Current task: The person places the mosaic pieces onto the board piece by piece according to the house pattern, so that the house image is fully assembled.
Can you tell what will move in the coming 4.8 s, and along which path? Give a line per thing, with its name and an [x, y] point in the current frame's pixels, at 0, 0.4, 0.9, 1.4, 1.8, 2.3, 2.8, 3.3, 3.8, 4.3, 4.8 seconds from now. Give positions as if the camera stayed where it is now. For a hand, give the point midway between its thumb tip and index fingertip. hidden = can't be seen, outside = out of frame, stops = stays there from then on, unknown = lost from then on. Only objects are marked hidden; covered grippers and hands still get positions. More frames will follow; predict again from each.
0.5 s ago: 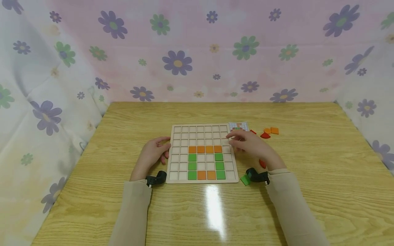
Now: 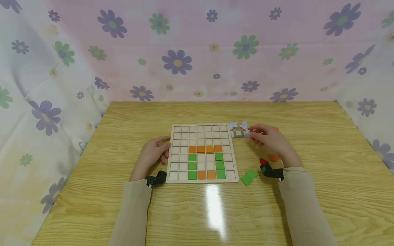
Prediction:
red quarter-circle tile: [265, 136] [265, 136] [264, 136] [262, 137] [260, 139] [254, 134] [239, 136] [220, 141] [200, 146] [189, 146] [184, 148]
right hand: [252, 133] [263, 133] [269, 136] [268, 138] [266, 140] [257, 135] [240, 137] [221, 142] [204, 144] [192, 144] [187, 145]

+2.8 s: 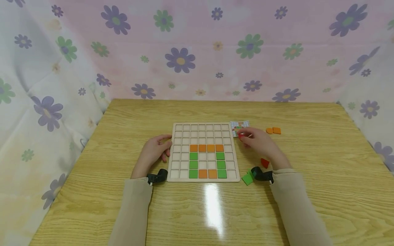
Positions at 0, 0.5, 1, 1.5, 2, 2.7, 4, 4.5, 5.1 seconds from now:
red quarter-circle tile: [241, 136] [222, 141] [202, 145] [191, 145] [186, 147] stops
right hand: [242, 136] [223, 141] [206, 143] [194, 143] [189, 143] [187, 145] [217, 136] [243, 137] [258, 140]

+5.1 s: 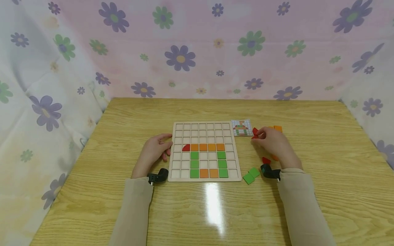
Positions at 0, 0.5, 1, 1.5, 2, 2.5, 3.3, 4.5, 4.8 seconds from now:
red quarter-circle tile: [255, 137] [253, 138] [254, 139] [250, 138] [237, 141] [230, 144] [229, 146] stops
right hand: [259, 138] [257, 140] [258, 141] [252, 142] [239, 144] [231, 148] [231, 149] [239, 139] [241, 149]

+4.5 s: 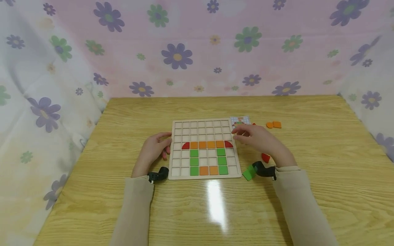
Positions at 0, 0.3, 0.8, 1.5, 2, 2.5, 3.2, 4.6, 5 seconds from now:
green square tile: [252, 169] [252, 169] [252, 169] [254, 169] [254, 165] [253, 159] [249, 161] [231, 142] [222, 137]
right hand: [237, 136] [239, 146] [249, 168] [254, 173] [256, 168] [258, 162] [255, 163] [233, 143] [225, 137]

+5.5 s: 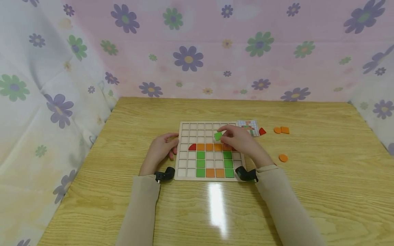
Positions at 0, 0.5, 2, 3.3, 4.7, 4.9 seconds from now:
green square tile: [219, 137] [212, 137] [209, 140] stops
right hand: [222, 136] [217, 136] [215, 136] [236, 152] [254, 176] [254, 174]

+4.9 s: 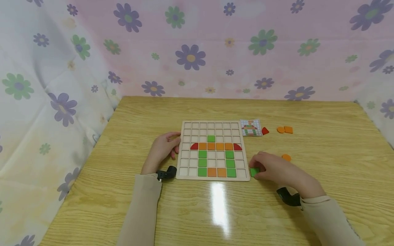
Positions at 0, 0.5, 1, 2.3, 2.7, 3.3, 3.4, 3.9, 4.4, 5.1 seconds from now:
green square tile: [254, 172] [255, 167] [253, 159] [231, 147] [225, 143] [220, 137] stops
right hand: [257, 174] [256, 171] [252, 163] [234, 147] [227, 142] [223, 135] [223, 134] [222, 135] [223, 136] [223, 138]

